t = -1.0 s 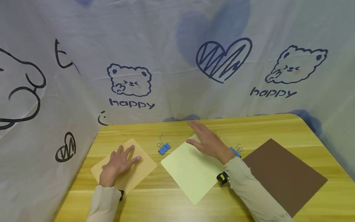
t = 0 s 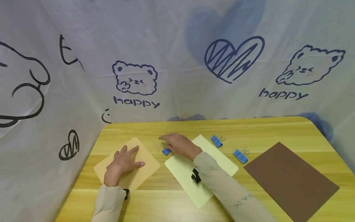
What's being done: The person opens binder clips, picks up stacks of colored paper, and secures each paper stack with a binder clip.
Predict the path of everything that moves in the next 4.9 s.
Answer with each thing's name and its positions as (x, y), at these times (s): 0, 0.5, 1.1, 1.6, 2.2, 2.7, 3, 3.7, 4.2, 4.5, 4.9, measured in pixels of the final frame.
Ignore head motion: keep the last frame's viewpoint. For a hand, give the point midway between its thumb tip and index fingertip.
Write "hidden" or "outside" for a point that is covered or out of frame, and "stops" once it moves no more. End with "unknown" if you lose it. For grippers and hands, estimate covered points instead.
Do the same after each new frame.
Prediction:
blue binder clip: (166, 150) (167, 150) (171, 146) (193, 144) (217, 142) (240, 142) (245, 141) (252, 142) stops
left hand: (142, 152) (141, 153) (141, 153) (140, 153) (136, 152) (133, 150) (129, 150) (125, 151) stops
right hand: (162, 141) (163, 144) (170, 144) (190, 140) (217, 142) (240, 144) (245, 143) (253, 144) stops

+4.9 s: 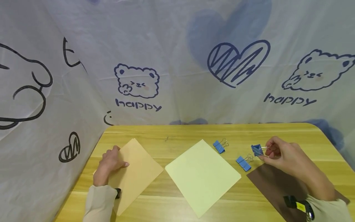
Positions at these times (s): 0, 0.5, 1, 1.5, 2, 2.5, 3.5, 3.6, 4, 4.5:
orange paper stack: (128, 172) (128, 173) (129, 173) (125, 166) (125, 139) (132, 140) (133, 139) (134, 139) (133, 143) (136, 139)
left hand: (125, 154) (126, 154) (124, 153) (117, 146) (115, 139) (122, 139) (123, 138) stops

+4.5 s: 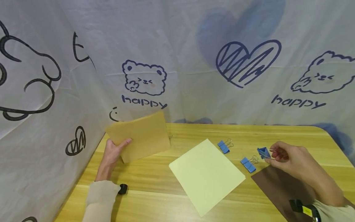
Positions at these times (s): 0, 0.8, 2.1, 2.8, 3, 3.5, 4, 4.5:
orange paper stack: (141, 136) (141, 133) (147, 134) (159, 139) (163, 141) (174, 146) (183, 150) (190, 154)
blue binder clip: (264, 153) (264, 153) (261, 149) (254, 149) (252, 149) (248, 151) (242, 154) (237, 157)
left hand: (130, 136) (131, 135) (137, 135) (147, 137) (151, 138) (161, 141) (169, 144) (175, 147)
right hand: (262, 156) (262, 155) (259, 150) (252, 149) (250, 149) (246, 152) (241, 155) (237, 156)

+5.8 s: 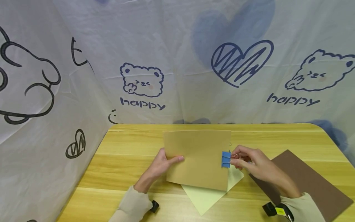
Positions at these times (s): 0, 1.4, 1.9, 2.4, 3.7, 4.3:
orange paper stack: (197, 159) (199, 160) (201, 168) (199, 170) (151, 165) (138, 165)
blue binder clip: (226, 160) (227, 161) (228, 164) (219, 158) (162, 142) (147, 143)
left hand: (182, 152) (181, 155) (173, 150) (183, 153) (138, 151) (128, 152)
right hand: (227, 158) (227, 158) (227, 158) (217, 156) (215, 138) (218, 135)

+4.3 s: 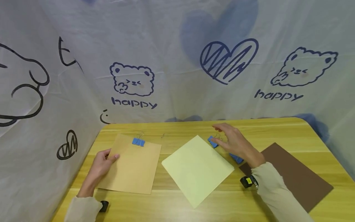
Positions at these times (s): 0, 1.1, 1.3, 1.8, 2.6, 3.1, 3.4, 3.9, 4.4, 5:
blue binder clip: (213, 142) (213, 142) (213, 142) (211, 142) (215, 141) (218, 141) (221, 142) (229, 144) (232, 145) (234, 145)
left hand: (121, 151) (115, 153) (115, 155) (115, 157) (127, 149) (141, 146) (148, 143) (160, 141) (172, 147) (181, 152)
right hand: (209, 132) (211, 133) (212, 132) (212, 137) (214, 134) (216, 134) (217, 133) (226, 138) (231, 142) (234, 143)

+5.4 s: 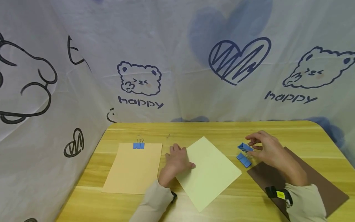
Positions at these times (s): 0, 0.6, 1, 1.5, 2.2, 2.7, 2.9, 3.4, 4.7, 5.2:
pale yellow-green paper stack: (204, 172) (204, 174) (204, 176) (204, 176) (201, 162) (200, 144) (196, 134) (196, 140) (197, 138) (199, 141)
left hand: (189, 158) (189, 160) (189, 162) (188, 157) (183, 147) (181, 140) (179, 136) (181, 139) stops

